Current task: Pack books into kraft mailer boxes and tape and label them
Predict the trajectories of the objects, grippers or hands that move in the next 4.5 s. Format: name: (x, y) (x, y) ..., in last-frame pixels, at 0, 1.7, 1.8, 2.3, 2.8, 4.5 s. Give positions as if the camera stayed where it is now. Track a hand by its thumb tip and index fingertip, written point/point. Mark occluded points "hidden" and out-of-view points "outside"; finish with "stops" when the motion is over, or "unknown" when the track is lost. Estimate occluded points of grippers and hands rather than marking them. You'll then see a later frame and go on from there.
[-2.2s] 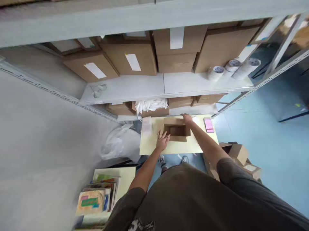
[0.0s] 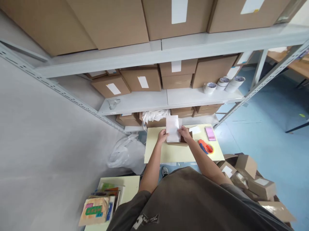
small kraft mailer box: (181, 139) (181, 136) (178, 136) (175, 136) (175, 139) (176, 138)
white wrapped book: (173, 129) (177, 135) (177, 135) (177, 135) (177, 135) hidden
left hand: (170, 133)/(168, 130) (175, 143)/(174, 138) (172, 143)/(172, 139) (171, 140)/(167, 136) (170, 141)/(168, 133) (172, 136)/(165, 132)

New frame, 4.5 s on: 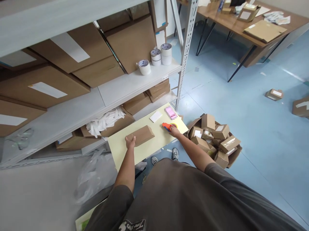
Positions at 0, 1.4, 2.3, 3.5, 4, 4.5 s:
left hand: (135, 136)/(126, 136) (134, 135)/(137, 137) (134, 137)/(136, 136) unknown

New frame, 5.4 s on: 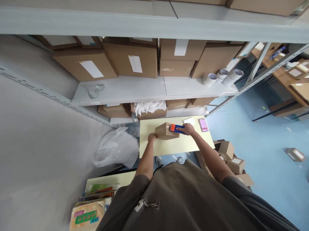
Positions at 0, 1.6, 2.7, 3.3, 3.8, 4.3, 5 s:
small kraft mailer box: (167, 132) (163, 132) (175, 134) (167, 131) (163, 134) (165, 133) (168, 132)
orange and blue tape dispenser: (177, 129) (172, 131) (195, 135) (182, 131) (162, 129) (164, 128) (192, 131)
left hand: (153, 131)/(155, 133) (153, 128)/(154, 129) (167, 129)/(166, 129) (158, 128)/(157, 129) (153, 127)/(158, 128) unknown
right hand: (176, 129)/(182, 131) (171, 131)/(177, 132) (192, 135)/(198, 135) (183, 130)/(187, 132) (162, 128)/(167, 127) (164, 129)/(169, 127) (192, 131)/(197, 131)

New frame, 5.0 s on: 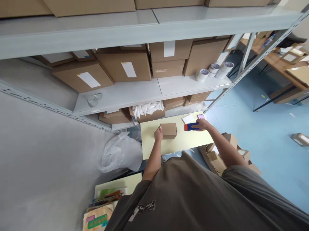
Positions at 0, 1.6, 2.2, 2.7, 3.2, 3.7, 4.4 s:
small kraft mailer box: (168, 131) (171, 126) stops
orange and blue tape dispenser: (192, 127) (188, 133) stops
right hand: (192, 127)/(196, 126) (178, 138)/(178, 131) (189, 125)/(190, 118) (190, 124)/(187, 119) (195, 114)/(193, 113) (201, 112)/(202, 107) (204, 111)/(202, 111)

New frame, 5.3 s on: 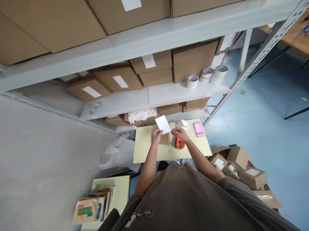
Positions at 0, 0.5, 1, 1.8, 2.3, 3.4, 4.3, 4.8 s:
white shipping label: (163, 124) (165, 126) (172, 130) (170, 130) (157, 128) (117, 135) (158, 131) (162, 131)
left hand: (163, 129)/(164, 131) (166, 130)/(163, 127) (171, 133)/(171, 131) (171, 130)/(171, 130) (151, 126)/(152, 128) (116, 138)/(121, 138) (156, 134)/(155, 138) (160, 135)/(160, 137)
right hand: (172, 130)/(172, 131) (172, 130)/(172, 132) (170, 132)/(171, 134) (171, 130)/(172, 132) (167, 129)/(169, 131) (129, 118)/(130, 119) (159, 133)/(161, 135) (164, 134)/(166, 133)

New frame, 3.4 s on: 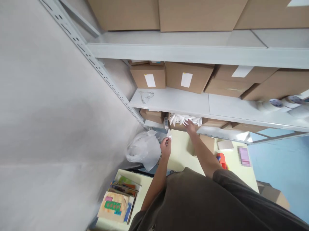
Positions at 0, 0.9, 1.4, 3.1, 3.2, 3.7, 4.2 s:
small kraft mailer box: (203, 145) (203, 145) (202, 144) (213, 143) (229, 152) (290, 210) (283, 224)
white shipping label: (169, 134) (200, 143) (195, 143) hidden hidden hidden (272, 213)
left hand: (170, 138)/(171, 138) (205, 146)/(203, 149) (204, 146)/(202, 149) (217, 158)/(213, 143) (235, 169)/(231, 151) outside/(306, 214) outside
right hand: (184, 120)/(181, 120) (211, 147)/(211, 149) (207, 147)/(209, 147) (222, 158)/(225, 152) (240, 170)/(244, 164) outside outside

